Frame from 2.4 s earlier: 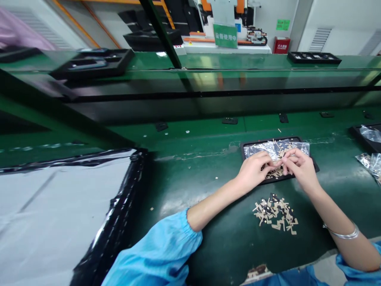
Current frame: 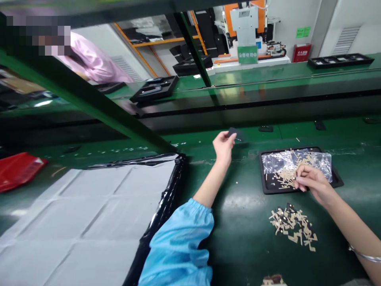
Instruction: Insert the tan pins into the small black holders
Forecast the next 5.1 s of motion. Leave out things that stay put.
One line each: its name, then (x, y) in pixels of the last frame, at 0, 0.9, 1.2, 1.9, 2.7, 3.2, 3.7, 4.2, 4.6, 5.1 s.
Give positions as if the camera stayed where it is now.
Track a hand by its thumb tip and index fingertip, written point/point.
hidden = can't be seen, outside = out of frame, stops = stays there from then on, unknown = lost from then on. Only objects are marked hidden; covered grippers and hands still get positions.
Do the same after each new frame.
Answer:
small black holder: (236, 134) (285, 172) (284, 172) (281, 173) (280, 174) (281, 174) (281, 174) (282, 176) (283, 173) (281, 172)
small tan pin: (296, 176) (295, 172) (294, 171) (294, 172) (294, 172) (294, 171) (295, 165) (296, 172) (296, 174) (293, 176)
left hand: (235, 134)/(232, 134) (293, 174)/(284, 173) (294, 176)/(285, 175) (293, 177)/(284, 174) (293, 176)/(285, 174) (294, 176)/(284, 173) (293, 175)/(283, 171) (293, 176)/(285, 171) (300, 183)/(288, 167) (297, 182)/(289, 164)
right hand: (295, 178)/(299, 179) (295, 174)/(299, 175) (296, 175)/(298, 174) (294, 173)/(297, 174) (293, 172)/(298, 173) (293, 172)/(297, 173) (296, 165)/(298, 166) (293, 172)/(298, 171) (292, 173)/(298, 173) (291, 175)/(295, 176)

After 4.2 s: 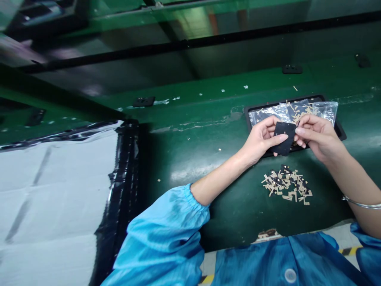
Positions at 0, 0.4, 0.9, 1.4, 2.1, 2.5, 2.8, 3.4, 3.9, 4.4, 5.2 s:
small black holder: (285, 137) (286, 132) (283, 131) (278, 131) (264, 98) (231, 79) (230, 84) (237, 79) stops
small tan pin: hidden hidden hidden hidden hidden hidden (276, 167) (277, 167) (292, 130) (293, 126) (291, 130)
left hand: (292, 136)/(281, 130) (300, 144)/(285, 124) (295, 143)/(287, 120) (284, 139)/(289, 123) (271, 107)/(272, 95) (231, 68)/(229, 77) (220, 70)/(216, 72) (289, 117)/(290, 119) (297, 126)/(289, 141) (298, 129)/(292, 134) (289, 132)/(291, 139)
right hand: (293, 130)/(297, 130) (291, 132)/(298, 132) (289, 135)/(295, 135) (290, 134)/(296, 139) (284, 144)/(286, 145) (286, 169)/(284, 172) (280, 167)/(279, 168) (279, 168)/(283, 173) (291, 132)/(294, 132) (296, 127)/(297, 129) (294, 129)/(293, 132)

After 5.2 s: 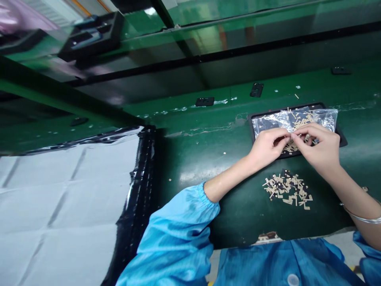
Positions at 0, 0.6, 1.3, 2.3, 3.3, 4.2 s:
small tan pin: (291, 135) (303, 123) (290, 135) (287, 139) (289, 138) (296, 136)
left hand: (289, 138)/(291, 144) (290, 132)/(289, 137) (288, 138)/(290, 144) (291, 136)/(281, 143) stops
right hand: (294, 135)/(293, 137) (306, 127)/(302, 125) (294, 137)/(291, 140) (292, 142)/(290, 143) (292, 141)/(291, 143) (296, 133)/(299, 134)

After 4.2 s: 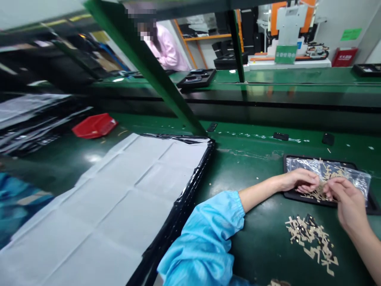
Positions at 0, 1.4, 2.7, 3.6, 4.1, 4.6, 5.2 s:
small black holder: (212, 127) (219, 126) (317, 183) stops
small tan pin: (325, 184) (316, 183) (323, 182) stops
left hand: (321, 185)/(312, 188) (220, 127)/(214, 126) (322, 183)/(310, 178) (325, 184)/(311, 179) stops
right hand: (326, 182)/(328, 183) (316, 181)/(315, 188) (324, 184)/(327, 185) (322, 182)/(326, 184) stops

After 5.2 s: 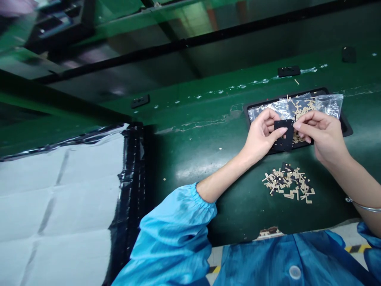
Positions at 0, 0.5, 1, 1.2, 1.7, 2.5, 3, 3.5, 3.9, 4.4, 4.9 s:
small black holder: (283, 135) (282, 136) (280, 137) (281, 138) (282, 133) (271, 133) (273, 136) (268, 133) (270, 134) (288, 131) (253, 68)
left hand: (297, 129)/(277, 126) (295, 128)/(278, 122) (294, 127)/(278, 121) (292, 126)/(279, 120) (299, 135)/(291, 118) (293, 134)/(294, 112) (295, 136)/(296, 113) (287, 132)/(290, 113) (295, 135)/(297, 114) (289, 125)/(294, 134) (252, 60)/(248, 68)
right hand: (291, 126)/(297, 125) (294, 122)/(298, 122) (292, 125)/(297, 126) (292, 124)/(298, 124) (293, 128)/(299, 129) (292, 131)/(297, 132) (299, 120)/(301, 126) (290, 129)/(295, 127) (290, 129)/(299, 130) (299, 122)/(301, 131) (278, 166)/(276, 169)

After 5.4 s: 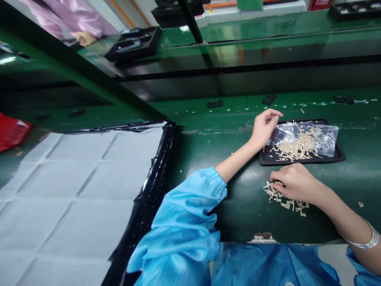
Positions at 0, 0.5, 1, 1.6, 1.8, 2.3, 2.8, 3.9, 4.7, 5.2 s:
small tan pin: hidden hidden (270, 173) (296, 140) (298, 136) (299, 138) (299, 137) (312, 131) (297, 139) (307, 136)
left hand: (277, 116)/(282, 117) (291, 134)/(296, 136) (291, 134)/(296, 136) (302, 139)/(293, 147) (301, 137)/(291, 145) (301, 139)/(295, 146) (296, 141)/(296, 146) (293, 132)/(289, 139) (293, 142)/(295, 146) (297, 137)/(291, 142)
right hand: (274, 182)/(274, 184) (269, 182)/(272, 189) (272, 173)/(273, 176) (299, 143)/(297, 143) (301, 141)/(299, 137) (300, 139)/(302, 139) (301, 140)/(298, 137) (316, 136)/(310, 133) (299, 141)/(298, 144) (310, 139)/(306, 139)

